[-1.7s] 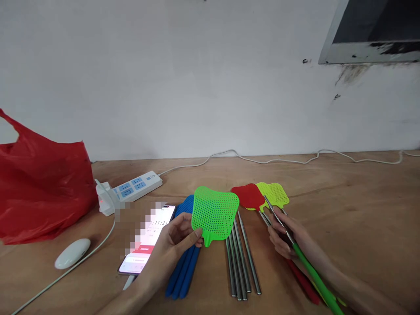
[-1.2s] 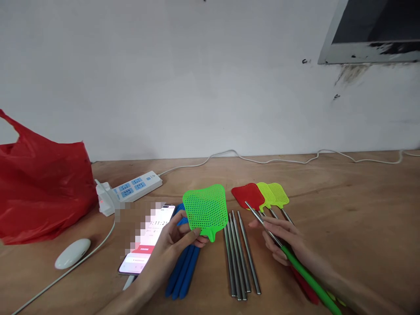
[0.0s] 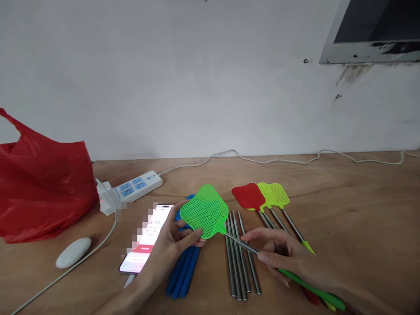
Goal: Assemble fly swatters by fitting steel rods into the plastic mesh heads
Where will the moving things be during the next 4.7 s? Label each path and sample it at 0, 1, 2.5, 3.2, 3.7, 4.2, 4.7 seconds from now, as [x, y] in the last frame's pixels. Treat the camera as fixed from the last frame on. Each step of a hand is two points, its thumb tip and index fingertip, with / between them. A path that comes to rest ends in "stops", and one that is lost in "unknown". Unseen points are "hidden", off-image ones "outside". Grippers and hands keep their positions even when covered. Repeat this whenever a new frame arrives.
green mesh swatter head: [205, 212] [205, 219] [246, 195] [236, 199] stops
steel rod with green handle: [282, 271] [283, 270] [280, 266] [277, 259] stops
steel rod: [250, 257] [250, 257] [250, 257] [257, 262] [265, 259] [266, 240] [272, 237]
blue handle grip: [190, 273] [190, 273] [187, 286] [204, 258] [206, 261] [208, 253] [208, 259]
left hand: [202, 228]/[195, 204] [202, 225]/[194, 200] [202, 242]/[192, 255] [208, 255]/[198, 264] [207, 263]/[201, 268] [212, 254]/[206, 258] [213, 259]/[208, 260]
right hand: [255, 254]/[241, 243] [257, 253]/[241, 241] [265, 234]/[261, 237] [253, 260]/[257, 266] [264, 252]/[259, 253] [260, 227]/[261, 215] [273, 208]/[269, 226]

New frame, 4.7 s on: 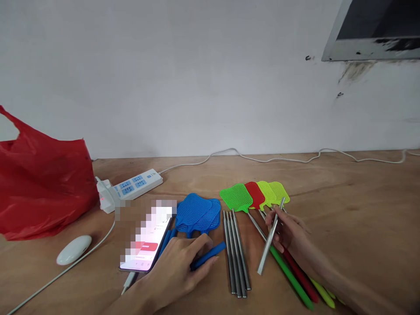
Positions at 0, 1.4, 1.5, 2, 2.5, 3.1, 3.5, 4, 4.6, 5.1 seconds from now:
steel rod: [272, 235] [257, 254] [256, 254] [279, 223] [276, 225] [276, 227] [277, 227] [278, 228] [277, 230] [287, 228]
blue handle grip: [207, 256] [212, 269] [212, 269] [257, 267] [257, 273] [265, 281] [269, 282] [273, 283] [275, 284] [296, 284]
blue mesh swatter head: [198, 212] [198, 212] [198, 212] [196, 209] [194, 213] [192, 213] [192, 208] [200, 213] [206, 218] [212, 216]
left hand: [213, 257]/[208, 258] [222, 278]/[215, 270] [223, 278]/[215, 273] [204, 234]/[206, 228] [203, 232]/[200, 215] [197, 234]/[200, 222] [183, 220]/[187, 218] [189, 222]/[191, 224] [192, 223]/[195, 223] [198, 220]/[199, 225]
right hand: [273, 206]/[269, 225] [255, 260]/[248, 260] [254, 261]/[248, 260] [278, 204]/[274, 221] [273, 205]/[272, 225] [276, 206]/[272, 228] [274, 206]/[272, 228] [275, 206]/[273, 229] [270, 205]/[274, 231] [278, 204]/[286, 230]

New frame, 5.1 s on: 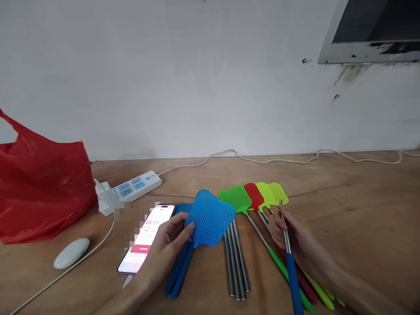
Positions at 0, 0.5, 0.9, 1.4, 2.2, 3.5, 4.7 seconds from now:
steel rod: [285, 229] [282, 234] [272, 233] [264, 250] [263, 263] [266, 237] [263, 239]
blue handle grip: [294, 285] [319, 287] [312, 285] [311, 292] [308, 300] [305, 290] [285, 292]
blue mesh swatter head: [211, 218] [205, 217] [208, 225] [208, 222] [209, 219] [240, 195] [248, 197]
left hand: [197, 222]/[197, 226] [202, 230]/[188, 199] [198, 222]/[194, 208] [199, 221]/[191, 216] [197, 224]/[200, 219] [198, 227]/[200, 213] [205, 240]/[210, 248]
right hand: [276, 205]/[284, 231] [271, 209]/[272, 236] [261, 220]/[252, 218] [254, 248]/[247, 244] [253, 266]/[251, 259] [260, 225]/[256, 222] [260, 233]/[253, 226]

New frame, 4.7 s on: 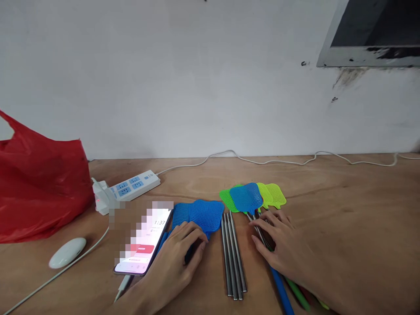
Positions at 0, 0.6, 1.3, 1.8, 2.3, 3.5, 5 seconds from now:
steel rod: [261, 240] [264, 233] [260, 234] [260, 236] hidden [252, 220] [252, 220]
blue handle grip: [282, 292] [281, 287] [280, 287] [281, 293] [274, 288] stops
blue mesh swatter head: [246, 198] [255, 195] [246, 199] [246, 199] [242, 199] stops
steel rod: [238, 252] [238, 252] [238, 252] [238, 252] [238, 252] [267, 217] [260, 238]
blue handle grip: [179, 275] [179, 275] [179, 275] [186, 253] [188, 263] [202, 256] [209, 251]
left hand: [203, 241]/[208, 248] [201, 237]/[207, 242] [197, 234]/[202, 235] [197, 243]/[189, 252] [202, 252]/[193, 256] [209, 256]/[205, 257] [211, 256]/[213, 253]
right hand: [258, 233]/[251, 227] [264, 229]/[257, 223] [260, 231]/[253, 228] [260, 234]/[251, 234] [241, 243]/[247, 246] [267, 211]/[259, 215] [254, 235]/[244, 238]

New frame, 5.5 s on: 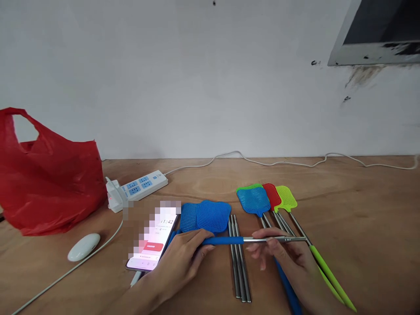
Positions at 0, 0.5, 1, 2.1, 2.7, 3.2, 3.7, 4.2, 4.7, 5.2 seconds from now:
steel rod: [274, 240] [340, 223] [271, 209] [267, 205] [266, 204] [262, 206] [245, 238] [246, 250] [245, 247] [248, 252]
blue handle grip: [222, 241] [275, 233] [262, 244] [268, 255] [268, 254] [275, 262] [299, 277] [304, 283] [300, 282] [303, 289]
blue mesh swatter head: [213, 216] [214, 216] [212, 221] [211, 232] [212, 237] [208, 226] [204, 221] [200, 217] [198, 213] [199, 219]
left hand: [210, 245]/[215, 243] [212, 241]/[213, 221] [206, 237]/[213, 232] [207, 257]/[207, 237] [211, 267]/[206, 238] [212, 249]/[201, 203] [212, 241]/[198, 201] [209, 231]/[191, 198] [208, 230]/[187, 195] [197, 220]/[188, 203]
right hand: [265, 238]/[252, 238] [314, 220]/[304, 225] [262, 227]/[260, 239] [262, 218]/[259, 235] [263, 217]/[260, 233] [261, 221]/[262, 241] [254, 250]/[246, 254] [258, 264]/[247, 267] [253, 256]/[242, 263] [254, 259]/[243, 270]

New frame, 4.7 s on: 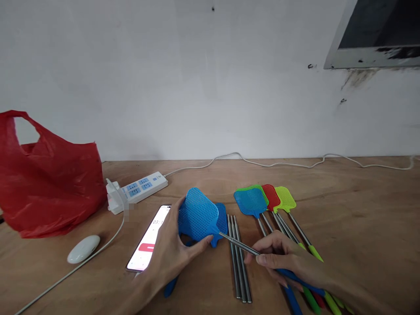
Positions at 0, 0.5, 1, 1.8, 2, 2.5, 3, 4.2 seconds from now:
steel rod: [245, 248] [248, 252] [257, 256] [271, 222] [274, 225] [266, 212] [266, 212] hidden
blue handle grip: [300, 281] [302, 287] [313, 297] [303, 279] [308, 283] [310, 288] stops
blue mesh swatter head: [199, 214] [200, 220] [214, 222] [251, 185] [255, 193] [252, 196] stops
steel rod: [243, 260] [243, 260] [243, 260] [243, 260] [243, 260] [242, 256] [245, 256] [259, 230]
blue handle grip: [171, 285] [171, 285] [171, 285] [171, 285] [181, 259] [184, 256] [192, 253] [214, 258]
left hand: [208, 231]/[187, 196] [197, 221]/[188, 204] [205, 230]/[197, 204] [190, 238]/[181, 251] [192, 244]/[184, 255] [191, 245]/[183, 255] [194, 247]/[190, 253] [218, 261]/[215, 265]
right hand: [253, 256]/[243, 264] [254, 259]/[244, 270] [251, 260]/[261, 281] [266, 222]/[260, 224] [273, 224]/[266, 223] [241, 239]/[249, 241] [241, 238]/[250, 246] [255, 211]/[256, 235]

